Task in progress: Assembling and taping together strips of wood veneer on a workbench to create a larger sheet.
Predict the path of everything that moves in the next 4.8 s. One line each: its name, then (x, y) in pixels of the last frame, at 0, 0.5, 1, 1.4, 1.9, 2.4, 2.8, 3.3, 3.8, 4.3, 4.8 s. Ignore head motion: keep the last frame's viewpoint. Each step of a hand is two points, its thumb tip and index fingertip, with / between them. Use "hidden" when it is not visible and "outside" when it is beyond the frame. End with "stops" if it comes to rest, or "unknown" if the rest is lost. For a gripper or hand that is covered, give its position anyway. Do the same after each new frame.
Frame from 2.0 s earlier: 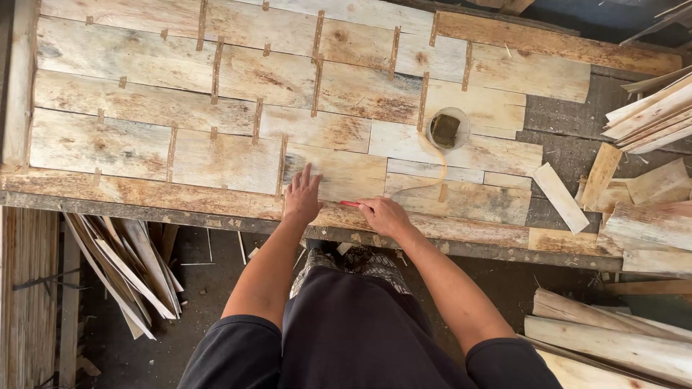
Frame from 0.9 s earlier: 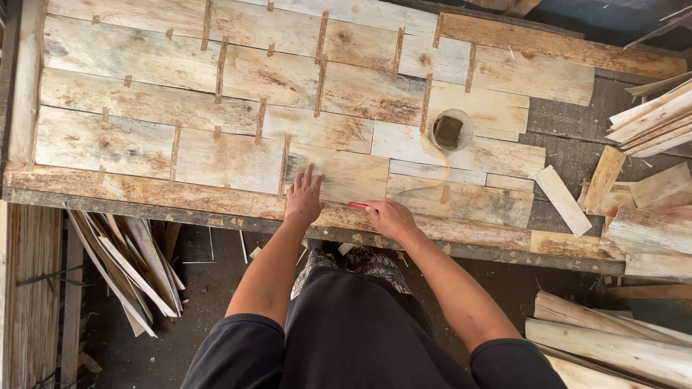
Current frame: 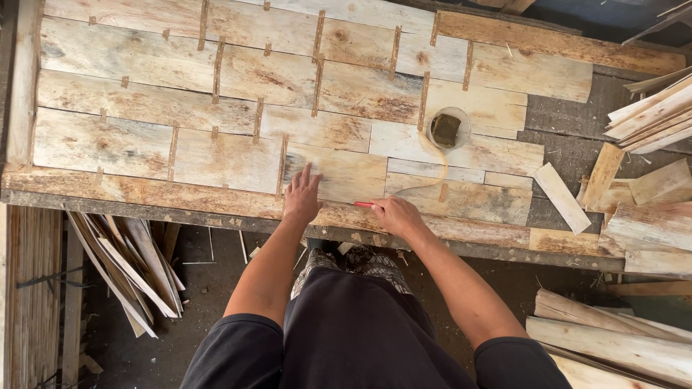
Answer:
red utility knife: (367, 204) (372, 205) (378, 207) (381, 207) (397, 209) (367, 204) (354, 204) stops
right hand: (375, 209)/(372, 206) (382, 209)/(379, 207) (387, 209)/(384, 208) (393, 210)/(389, 209) (407, 212)/(404, 212) (377, 208)/(375, 210) (363, 206)/(361, 205) stops

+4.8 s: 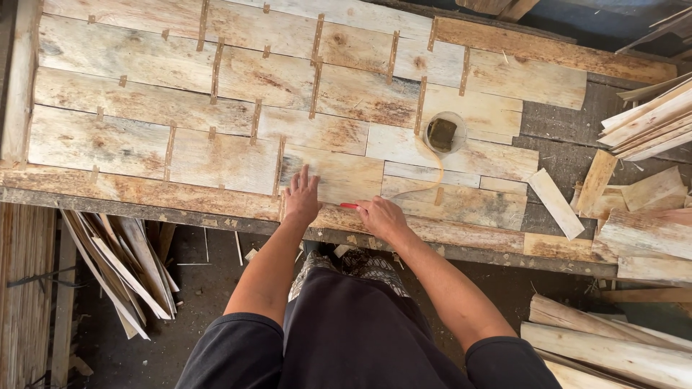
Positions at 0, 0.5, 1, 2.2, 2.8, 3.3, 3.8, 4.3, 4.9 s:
red utility knife: (351, 205) (361, 207) (368, 208) (395, 212) (406, 218) (402, 212) (456, 199) (523, 210) (517, 207)
left hand: (320, 206)/(317, 175) (320, 207)/(317, 175) (320, 207)/(317, 176) (319, 207)/(316, 175) (342, 218)/(344, 207) (338, 221)/(349, 206) (383, 217)/(382, 205) (396, 221)/(399, 201) (396, 219)/(402, 201)
right hand: (360, 210)/(358, 206) (369, 212)/(368, 208) (377, 212)/(376, 209) (411, 213)/(412, 223) (423, 220)/(422, 223) (417, 211)/(417, 212) (463, 205)/(466, 204) (526, 219)/(538, 220) (526, 216)/(540, 217)

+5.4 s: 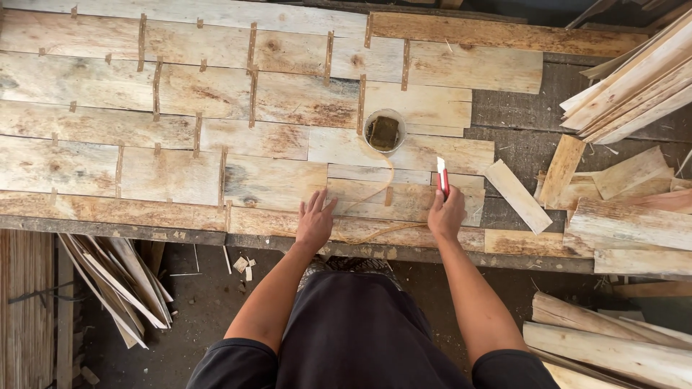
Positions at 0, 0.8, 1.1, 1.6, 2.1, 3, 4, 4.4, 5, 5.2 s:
red utility knife: (443, 179) (429, 181) stops
short piece of brown paper tape: (389, 197) (389, 197) (386, 193) (409, 188) (384, 179) (383, 131) (382, 135) (385, 133) (349, 174) (330, 192)
left hand: (330, 216)/(334, 197) (326, 215)/(332, 197) (327, 217)/(330, 199) (327, 214)/(330, 199) (378, 175)/(374, 179) (370, 128)/(372, 130) (372, 127)/(369, 132) (370, 127)/(369, 129) (334, 179)/(335, 182) (312, 199)/(312, 202)
right hand: (439, 189)/(447, 187) (397, 188)/(402, 184) (375, 197)/(389, 189) (402, 187)/(405, 185) (390, 166)/(388, 168) (389, 134)/(403, 120) (383, 127)/(396, 123) (392, 124)/(397, 122) (347, 157)/(350, 159) (325, 176)/(328, 177)

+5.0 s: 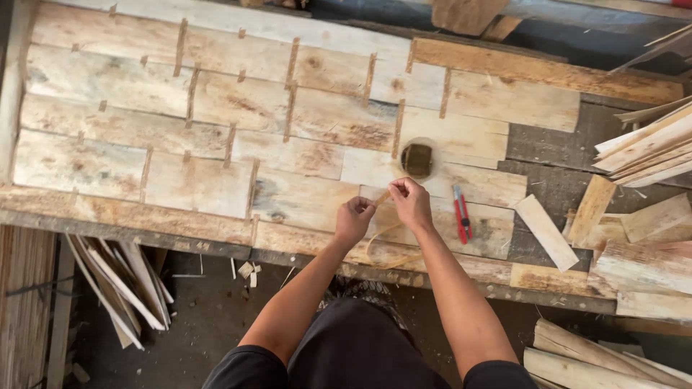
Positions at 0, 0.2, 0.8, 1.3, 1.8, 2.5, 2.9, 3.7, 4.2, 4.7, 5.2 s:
short piece of brown paper tape: (382, 198) (356, 215) (288, 224) (297, 235) (296, 235) (297, 238) (299, 238) (292, 236) stops
left hand: (372, 205)/(372, 208) (347, 223)/(346, 226) (284, 231)/(285, 233) (292, 239)/(292, 244) (292, 241)/(292, 245) (297, 239)/(293, 248) (297, 243)/(295, 249) (280, 245)/(276, 243) (280, 248)/(276, 242) (280, 249)/(276, 244) (282, 240)/(280, 237)
right hand: (390, 185)/(392, 187) (364, 202)/(365, 202) (315, 235)/(319, 231) (300, 228)/(310, 234) (295, 228)/(308, 237) (294, 236)/(308, 239) (294, 236)/(310, 235) (294, 237)/(309, 232) (297, 228)/(310, 236) (293, 233)/(309, 236) (300, 239)/(312, 237)

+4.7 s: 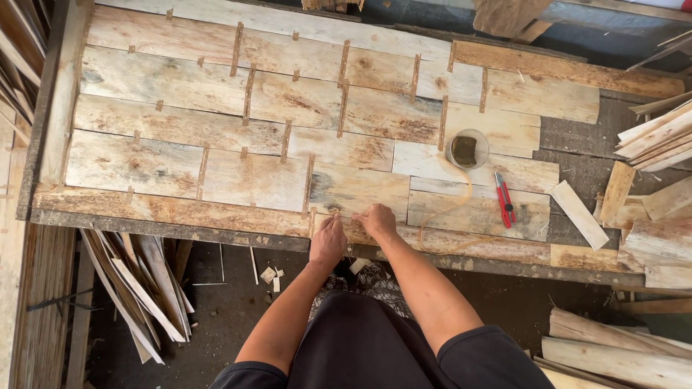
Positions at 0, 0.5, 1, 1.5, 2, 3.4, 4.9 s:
short piece of brown paper tape: (350, 218) (355, 220) (381, 221) (452, 173) (452, 155) (356, 181) (349, 177)
left hand: (343, 232)/(338, 229) (347, 223)/(343, 221) (379, 223)/(375, 225) (397, 210)/(389, 202) (398, 209)/(393, 204) (345, 206)/(350, 185) (345, 205)/(352, 183)
right hand: (350, 218)/(365, 221) (359, 224)/(370, 221) (385, 221)/(384, 221) (457, 171)/(456, 171) (454, 153)/(457, 154) (358, 189)/(364, 187) (349, 175)/(354, 174)

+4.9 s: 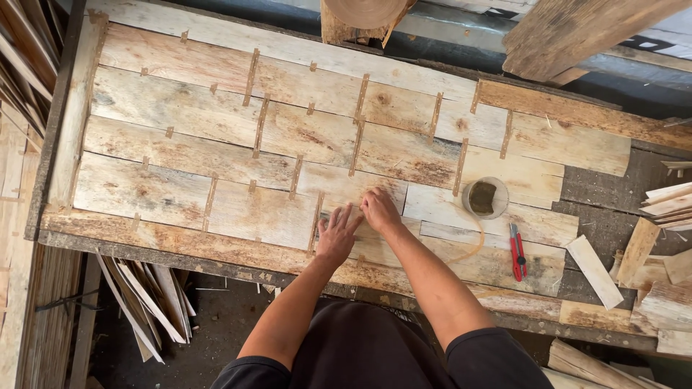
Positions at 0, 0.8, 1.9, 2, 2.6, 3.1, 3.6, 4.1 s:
left hand: (354, 238)/(362, 216) (356, 240)/(361, 217) (356, 240)/(353, 214) (357, 240)/(353, 215) (353, 239)/(353, 210) (344, 236)/(362, 206) (338, 236)/(362, 207) (349, 235)/(361, 204)
right hand: (360, 207)/(366, 206) (359, 204)/(373, 201) (357, 209)/(373, 201) (358, 207)/(372, 200) (366, 209)/(371, 200) (380, 188)/(380, 187) (400, 170)/(400, 168) (390, 194)/(391, 194)

